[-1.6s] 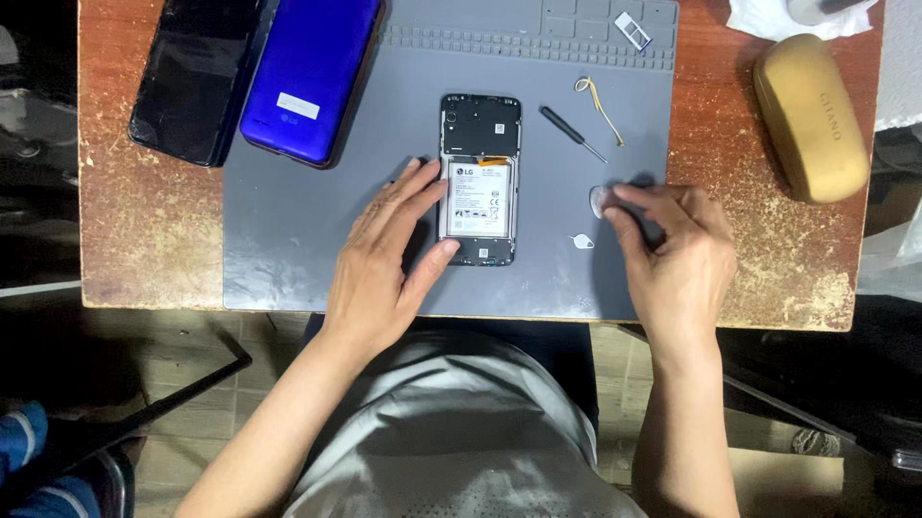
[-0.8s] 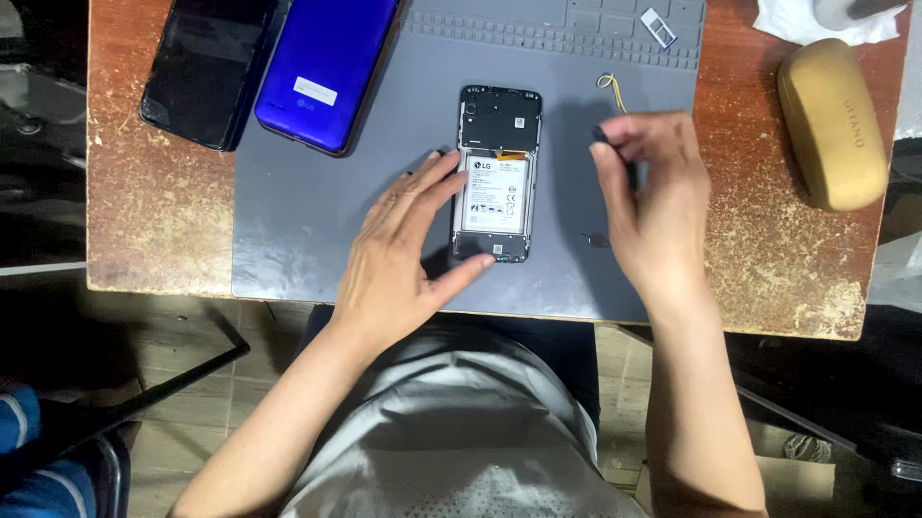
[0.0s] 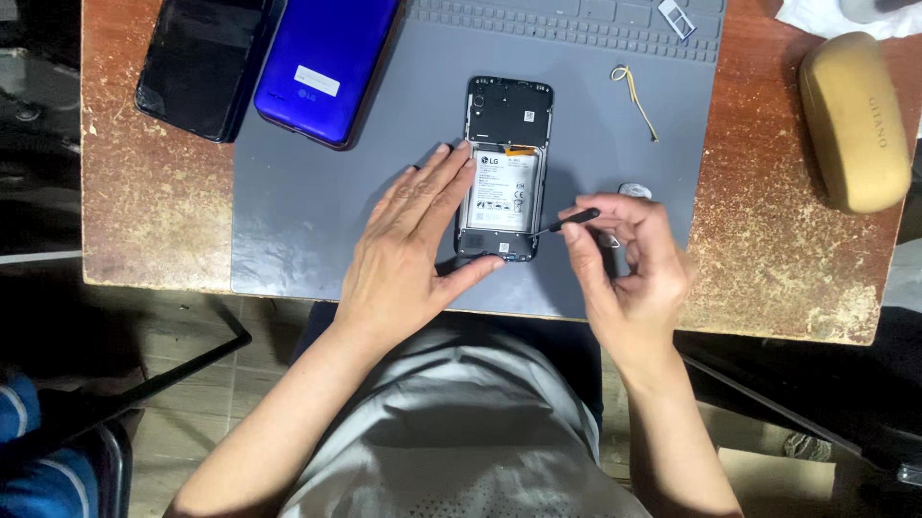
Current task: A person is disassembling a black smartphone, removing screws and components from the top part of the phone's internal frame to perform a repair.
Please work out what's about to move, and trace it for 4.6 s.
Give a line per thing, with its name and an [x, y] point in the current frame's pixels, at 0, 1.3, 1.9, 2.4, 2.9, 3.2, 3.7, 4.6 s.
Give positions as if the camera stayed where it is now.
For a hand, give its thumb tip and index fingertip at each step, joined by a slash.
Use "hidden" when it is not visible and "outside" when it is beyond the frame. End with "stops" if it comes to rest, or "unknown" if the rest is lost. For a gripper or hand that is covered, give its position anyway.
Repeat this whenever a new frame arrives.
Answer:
small black precision screwdriver: [568, 222] [557, 226] [557, 226] [556, 225] [557, 225] [557, 226] [617, 182] [582, 125]
right hand: [576, 224]/[591, 203] [563, 230]/[578, 212] [564, 232]/[578, 213] [563, 230]/[577, 215] [563, 230]/[577, 215] [561, 231]/[575, 213] [625, 182]/[646, 162] [587, 127]/[595, 118]

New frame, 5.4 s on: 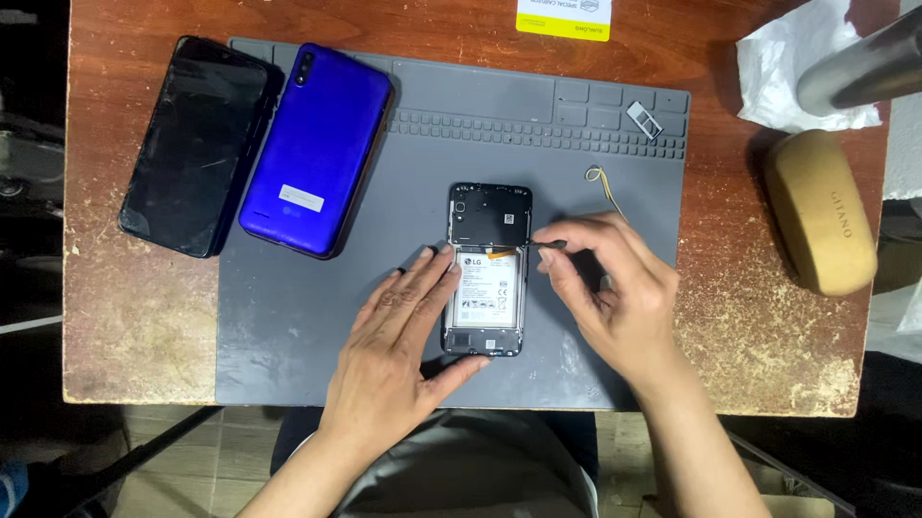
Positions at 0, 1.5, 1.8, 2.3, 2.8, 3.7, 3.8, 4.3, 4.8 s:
small black precision screwdriver: [552, 245] [548, 237] [546, 235] [548, 239] [547, 235] [545, 237] [542, 232] [562, 203] [559, 204]
right hand: [549, 245]/[551, 234] [558, 244]/[538, 216] [542, 247]/[523, 213] [551, 240]/[526, 202] [548, 241]/[530, 229] [534, 248]/[538, 188] [539, 244]/[534, 214] [575, 204]/[571, 193] [566, 203]/[557, 193]

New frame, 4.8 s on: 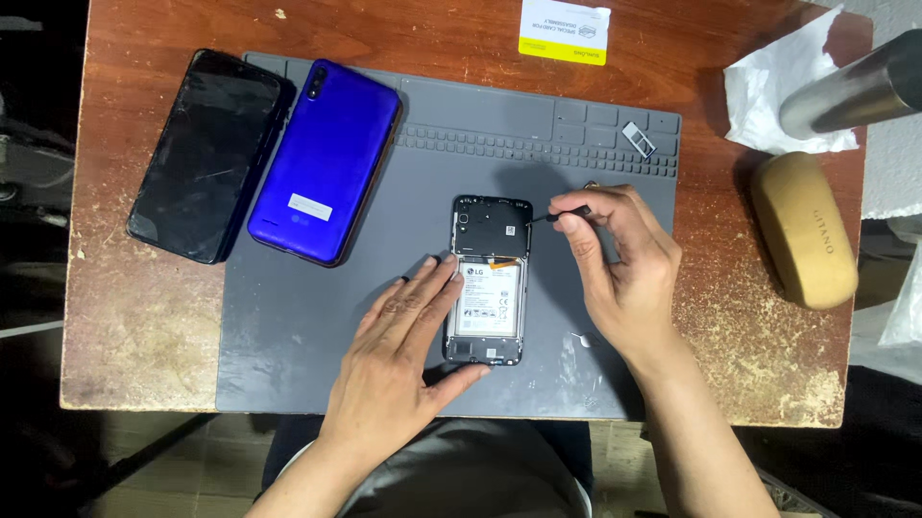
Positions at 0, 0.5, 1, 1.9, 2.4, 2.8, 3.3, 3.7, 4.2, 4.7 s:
small black precision screwdriver: [560, 216] [559, 216] [558, 221] [551, 218] [552, 212] [553, 213] [555, 209] [551, 215] [552, 210] [556, 193]
right hand: [567, 215]/[559, 205] [564, 218]/[556, 208] [553, 221]/[540, 209] [550, 219]/[531, 207] [536, 219]/[534, 198] [552, 216]/[533, 197] [551, 217]/[535, 200] [526, 227]/[531, 209] [545, 215]/[532, 189] [558, 195]/[552, 179]

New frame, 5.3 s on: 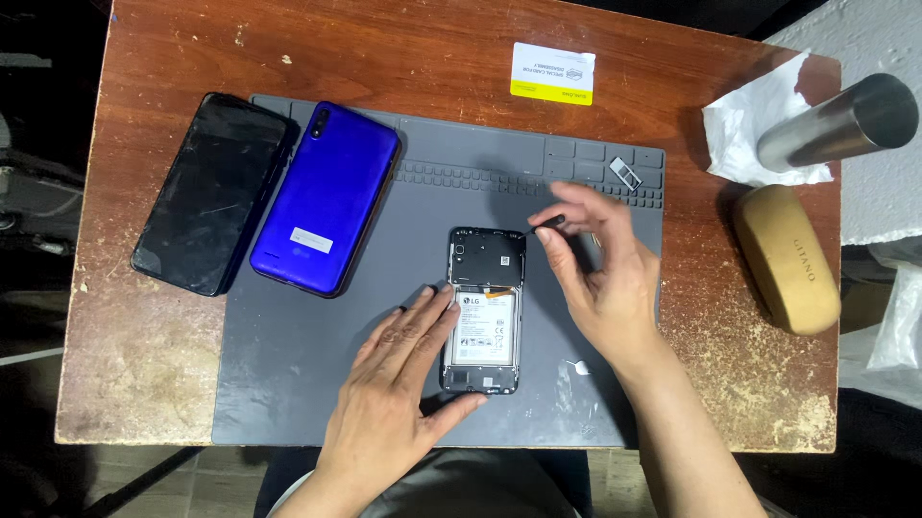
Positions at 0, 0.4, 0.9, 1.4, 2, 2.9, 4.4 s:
small black precision screwdriver: [547, 224] [551, 227] [544, 221] [545, 221] [546, 218] [545, 221] [568, 207]
right hand: [545, 231]/[545, 197] [535, 232]/[533, 223] [542, 231]/[521, 217] [538, 231]/[521, 199] [543, 226]/[531, 186] [537, 226]/[519, 197] [574, 210]/[555, 199]

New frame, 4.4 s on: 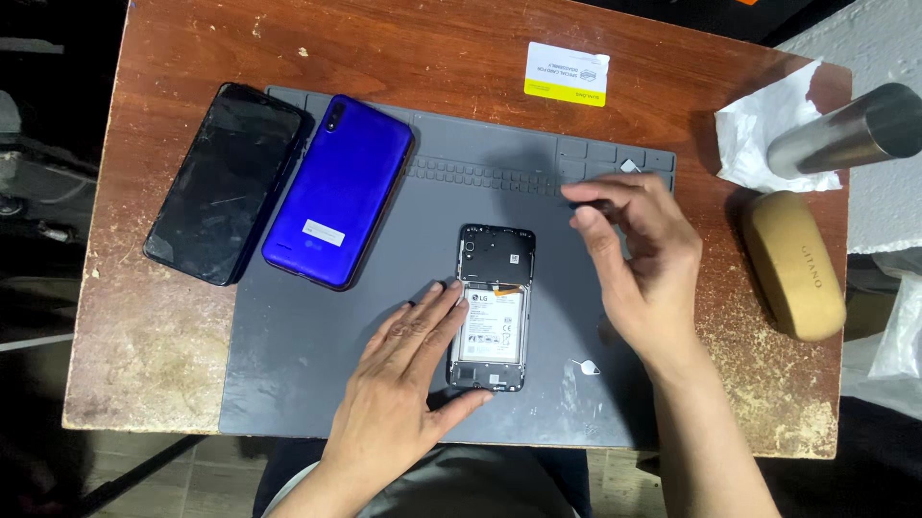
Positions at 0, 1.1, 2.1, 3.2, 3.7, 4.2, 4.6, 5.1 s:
small black precision screwdriver: [582, 206] [508, 215] [503, 216] [495, 220] stops
right hand: [588, 209]/[569, 197] [507, 218]/[495, 215] [505, 216]/[496, 213] [486, 224]/[469, 204] [481, 228]/[480, 215] [487, 225]/[474, 214] [482, 223]/[477, 202] [481, 222]/[475, 205]

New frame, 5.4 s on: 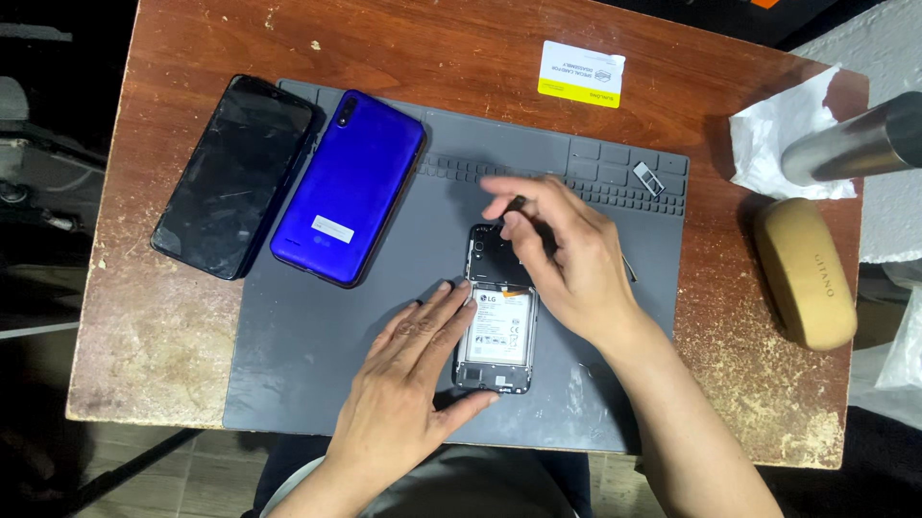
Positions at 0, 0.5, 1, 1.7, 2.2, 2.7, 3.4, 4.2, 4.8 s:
small black precision screwdriver: [509, 211] [507, 213] [510, 213] [505, 213] [499, 217] [493, 221] [491, 215] [496, 211] [498, 210]
left hand: [498, 393]/[472, 305] [498, 392]/[472, 305] [498, 393]/[471, 307] [497, 392]/[471, 307] [498, 393]/[471, 306] [498, 393]/[469, 304] [498, 394]/[471, 305] [494, 358]/[467, 259] [493, 292]/[470, 225]
right hand: [516, 213]/[488, 177] [514, 215]/[491, 200] [507, 214]/[491, 201] [496, 214]/[481, 204] [491, 219]/[473, 203] [483, 226]/[479, 225] [498, 213]/[472, 181] [493, 216]/[470, 178] [503, 210]/[472, 187]

